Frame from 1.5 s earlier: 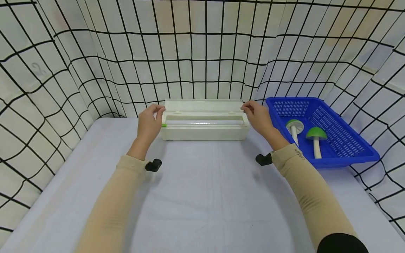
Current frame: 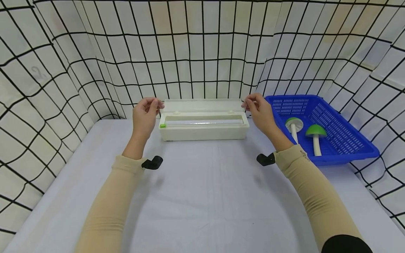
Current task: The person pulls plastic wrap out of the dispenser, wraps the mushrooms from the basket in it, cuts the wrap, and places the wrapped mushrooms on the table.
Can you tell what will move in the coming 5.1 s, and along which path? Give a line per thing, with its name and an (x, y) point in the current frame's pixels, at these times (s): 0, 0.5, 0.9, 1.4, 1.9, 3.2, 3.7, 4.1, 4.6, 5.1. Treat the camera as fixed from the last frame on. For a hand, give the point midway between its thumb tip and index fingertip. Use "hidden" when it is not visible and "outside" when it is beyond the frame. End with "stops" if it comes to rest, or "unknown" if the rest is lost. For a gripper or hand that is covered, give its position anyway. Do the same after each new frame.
left hand: (152, 101) (152, 99) (150, 99) (150, 101) (148, 100) (146, 103) (144, 106) (144, 111) (142, 110) (139, 108)
right hand: (238, 101) (240, 98) (241, 97) (243, 97) (245, 97) (248, 97) (249, 101) (251, 103) (253, 103) (255, 102)

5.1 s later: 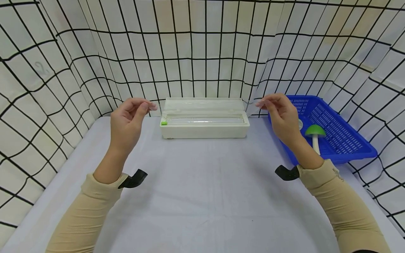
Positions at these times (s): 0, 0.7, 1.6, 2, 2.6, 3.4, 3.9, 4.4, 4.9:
clear plastic wrap sheet: (206, 112) (206, 113) (206, 128) (206, 135) (206, 149) (206, 155) (206, 158) stops
left hand: (142, 105) (140, 107) (141, 134) (141, 147) (147, 170) (155, 181) (159, 182) (162, 181) (165, 179)
right hand: (257, 101) (259, 103) (262, 128) (259, 144) (251, 169) (244, 183) (240, 188) stops

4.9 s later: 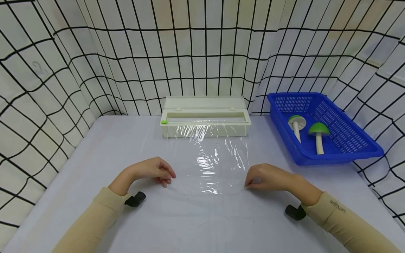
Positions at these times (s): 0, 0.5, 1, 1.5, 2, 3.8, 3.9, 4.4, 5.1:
green-capped toy mushroom: (297, 126) (297, 126) (297, 126) (297, 126) (297, 126) (297, 123) (297, 121) (297, 114) (288, 102)
right hand: (239, 186) (244, 179) (256, 140) (278, 113) (284, 108) (293, 126) (293, 125) (292, 118) (282, 108)

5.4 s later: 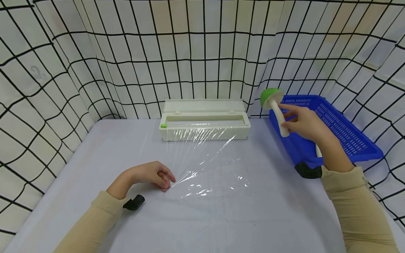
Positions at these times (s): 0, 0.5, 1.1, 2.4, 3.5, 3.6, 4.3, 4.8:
green-capped toy mushroom: (274, 107) (245, 124) (214, 146) (196, 173) stops
left hand: (163, 185) (163, 185) (163, 185) (163, 185) (164, 186) (165, 187) (161, 198) (158, 199)
right hand: (270, 115) (247, 131) (221, 151) (202, 172) (223, 170) (224, 170) (239, 192) (240, 192)

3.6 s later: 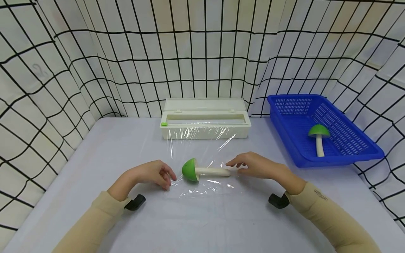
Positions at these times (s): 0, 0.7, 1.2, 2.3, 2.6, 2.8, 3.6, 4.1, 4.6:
clear plastic wrap sheet: (206, 160) (206, 160) (207, 161) (206, 152) (206, 151) (205, 151) (207, 145) stops
green-capped toy mushroom: (199, 171) (199, 171) (199, 171) (199, 168) (199, 167) (199, 167) (202, 156) (202, 154) (201, 152)
left hand: (165, 185) (161, 196) (158, 197) (160, 174) (161, 165) (163, 161) (170, 154) (176, 152) (182, 155)
right hand: (224, 169) (238, 191) (240, 190) (239, 169) (238, 163) (234, 161) (231, 157) (215, 164) (216, 159)

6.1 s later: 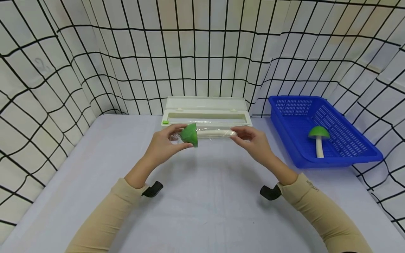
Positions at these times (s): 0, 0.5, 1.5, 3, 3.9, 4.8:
clear plastic wrap sheet: (207, 131) (207, 128) (207, 119) (207, 114) stops
green-capped toy mushroom: (199, 134) (200, 127) (200, 115) (200, 110) stops
left hand: (183, 136) (182, 130) (182, 119) (179, 114) (177, 113) (175, 114)
right hand: (223, 134) (226, 126) (229, 116) (233, 110) (235, 109) (238, 110)

